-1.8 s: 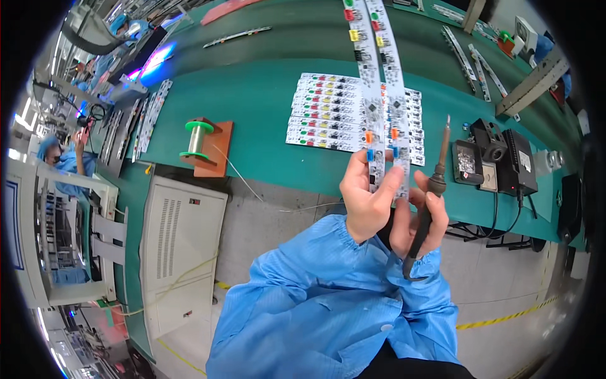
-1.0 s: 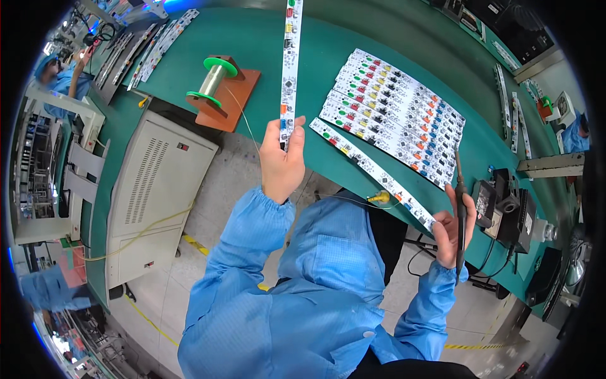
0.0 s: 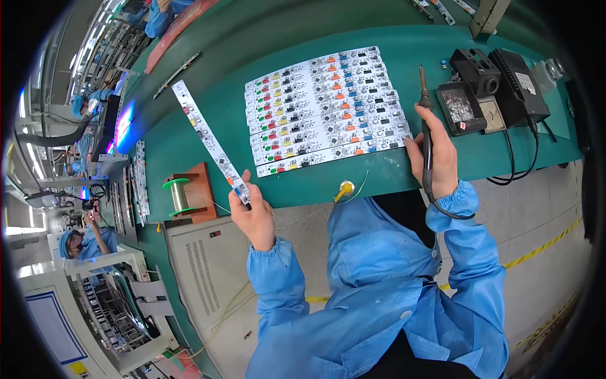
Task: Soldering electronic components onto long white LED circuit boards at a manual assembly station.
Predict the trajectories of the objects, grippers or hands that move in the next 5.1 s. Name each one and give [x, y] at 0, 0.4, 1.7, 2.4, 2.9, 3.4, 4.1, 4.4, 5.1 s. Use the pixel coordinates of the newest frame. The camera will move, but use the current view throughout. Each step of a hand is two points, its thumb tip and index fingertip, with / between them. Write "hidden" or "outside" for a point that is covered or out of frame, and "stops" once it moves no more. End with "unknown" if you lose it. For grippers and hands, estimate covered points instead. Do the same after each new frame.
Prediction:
soldering iron: [426, 128] [439, 147] [450, 185] [448, 148] [431, 148] [428, 148] [440, 147] [464, 155] [486, 156]
long white LED circuit board: [210, 142] [263, 115] [323, 129] [337, 177] [342, 173] [356, 169] stops
left hand: [250, 186]/[250, 180] [298, 205]/[303, 190] [386, 191]/[387, 163] [248, 190]/[249, 180] [266, 190]/[261, 181] [270, 183]/[268, 177] [353, 232]/[355, 233] [401, 257]/[409, 263] [386, 12]/[375, 16]
right hand: [414, 142]/[421, 109] [420, 161]/[435, 129] [426, 201]/[456, 177] [431, 168]/[445, 128] [417, 154]/[421, 127] [416, 150]/[419, 125] [429, 145]/[433, 123] [456, 155]/[459, 133] [471, 168]/[486, 150]

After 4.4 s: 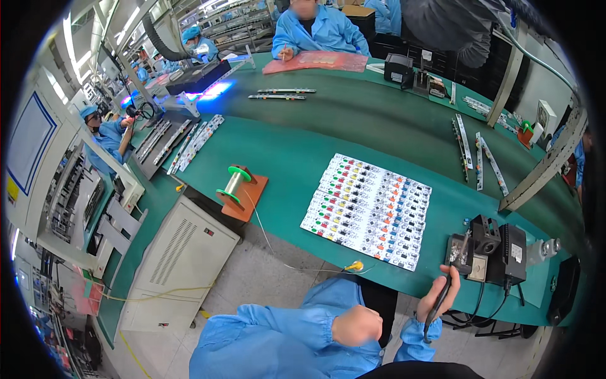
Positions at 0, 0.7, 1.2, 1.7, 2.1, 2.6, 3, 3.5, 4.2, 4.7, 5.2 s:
soldering iron: [448, 281] [462, 289] [461, 290] [461, 287] [459, 286] [451, 291] [462, 289] [463, 294] [461, 293] [463, 290] [463, 288]
long white LED circuit board: [464, 140] [464, 140] [468, 135] [453, 119] [463, 138] [442, 93] [278, 118] [270, 144] [270, 149] stops
long white LED circuit board: [459, 149] [459, 149] [459, 149] [459, 149] [459, 149] [447, 105] [295, 123] [289, 143] [272, 143] stops
left hand: [369, 330]/[372, 336] [455, 167]/[447, 165] [468, 151]/[458, 145] [451, 137]/[444, 142] [454, 157]/[447, 155] [431, 115]/[429, 125] [308, 130]/[310, 132] [291, 144]/[295, 146] [427, 138]/[428, 136] [451, 161]/[454, 158] [463, 215]/[460, 217]
right hand: [443, 279]/[452, 266] [448, 293]/[464, 285] [445, 294]/[463, 286] [447, 288]/[463, 282] [447, 283]/[461, 280] [449, 282]/[461, 274] [462, 278]/[475, 272] [464, 281]/[478, 276] [449, 293]/[466, 287] [446, 291]/[467, 285] [449, 288]/[467, 283]

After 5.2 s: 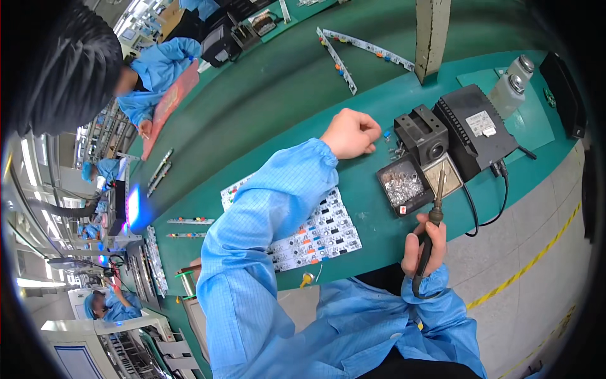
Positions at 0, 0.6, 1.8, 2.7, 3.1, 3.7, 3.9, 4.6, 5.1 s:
long white LED circuit board: [337, 62] [344, 57] [189, 132] [160, 221] [193, 198] [193, 206] stops
long white LED circuit board: [369, 48] [369, 48] [201, 131] [189, 242] stops
long solder wire strand: [282, 301] [282, 301] [282, 301] [282, 301] [282, 301] [282, 301] [282, 301] [282, 301] [252, 313]
left hand: [377, 133]/[377, 135] [346, 48]/[338, 52] [195, 127]/[191, 129] [160, 211]/[159, 217] [184, 192]/[185, 195] [311, 345]/[318, 335] [324, 293]/[313, 283] [347, 272]/[348, 266] [337, 281]/[336, 280]
right hand: [414, 237]/[431, 223] [407, 244]/[424, 229] [423, 219]/[439, 200] [425, 215]/[443, 194] [426, 216]/[441, 197] [415, 222]/[430, 205] [414, 222]/[429, 205] [413, 223]/[425, 206] [412, 225]/[424, 209]

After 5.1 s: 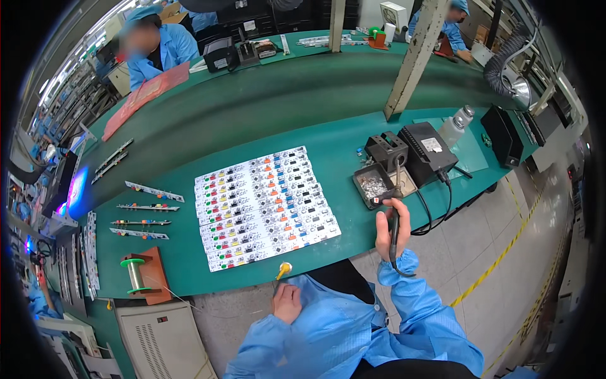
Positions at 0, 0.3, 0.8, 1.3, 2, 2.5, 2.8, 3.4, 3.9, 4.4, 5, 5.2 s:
soldering iron: [395, 216] [342, 271] [347, 263] [326, 274] [392, 245] [354, 259] [335, 268] [360, 226] stops
long solder wire strand: [213, 316] [224, 309] [230, 305] [221, 309] [224, 317] [236, 305] [229, 309] [235, 301] [233, 304] [223, 312] [240, 302] [240, 302]
left hand: [297, 290]/[297, 290] [316, 299]/[317, 300] [320, 290]/[320, 290] [310, 296]/[313, 293] [306, 299]/[304, 302] [316, 291]/[319, 286] [319, 295]/[317, 296] [316, 279]/[310, 279] [316, 270]/[310, 268] [325, 288]/[323, 281] [339, 312]/[324, 310] [236, 282]/[232, 283]
right hand: [382, 215]/[392, 199] [332, 287]/[332, 271] [335, 274]/[340, 261] [319, 286]/[320, 273] [381, 256]/[390, 242] [349, 284]/[347, 263] [328, 281]/[326, 271] [349, 239]/[349, 217] [351, 234]/[351, 212] [352, 233]/[355, 210] stops

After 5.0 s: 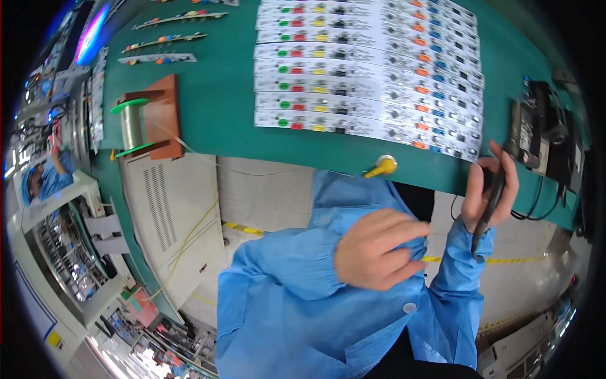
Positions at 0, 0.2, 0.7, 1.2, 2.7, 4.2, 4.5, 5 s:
soldering iron: [500, 175] [502, 179] [501, 178] [503, 197] [518, 217] [516, 186] [507, 183] [498, 166]
long white LED circuit board: [372, 129] [372, 129] [375, 132] [382, 141] [402, 168] outside hidden hidden
left hand: [415, 266]/[403, 255] [302, 163]/[296, 164] [263, 124]/[260, 125] [258, 125]/[261, 126] [217, 152]/[226, 124] outside outside [270, 103]/[261, 108]
right hand: [479, 168]/[506, 151] [480, 168]/[509, 152] [476, 164]/[506, 149] [484, 176]/[511, 163] [484, 199]/[521, 215] [491, 179]/[524, 173] [488, 167]/[515, 155] [478, 160]/[498, 143]

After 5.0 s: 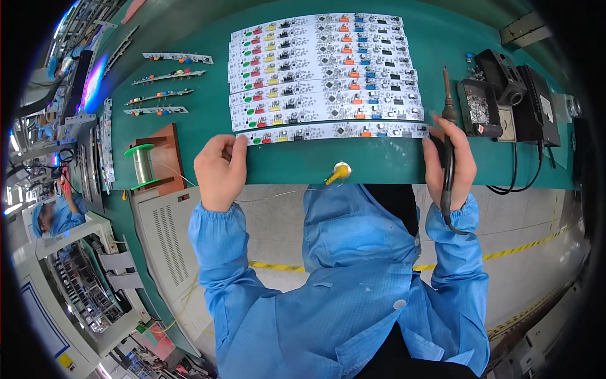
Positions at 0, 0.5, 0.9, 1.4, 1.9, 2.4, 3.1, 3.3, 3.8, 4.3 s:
soldering iron: [449, 142] [466, 164] [469, 165] [476, 160] [465, 152] [465, 149] [469, 150] [468, 160] [465, 154] [468, 154]
long white LED circuit board: [331, 131] [341, 146] stops
short piece of solder wire: hidden hidden hidden [397, 174] [393, 155] [395, 153] stops
left hand: [242, 140]/[238, 146] [267, 178]/[265, 174] [347, 190]/[351, 178] [385, 182]/[380, 186] [390, 164]/[382, 169] stops
right hand: [430, 143]/[441, 121] [449, 162]/[463, 142] [451, 166]/[468, 148] [488, 165]/[479, 148] [472, 151]/[463, 143] [473, 145]/[461, 139] [480, 147]/[469, 140] [477, 159]/[468, 149] [472, 149]/[462, 143] [475, 154]/[464, 147]

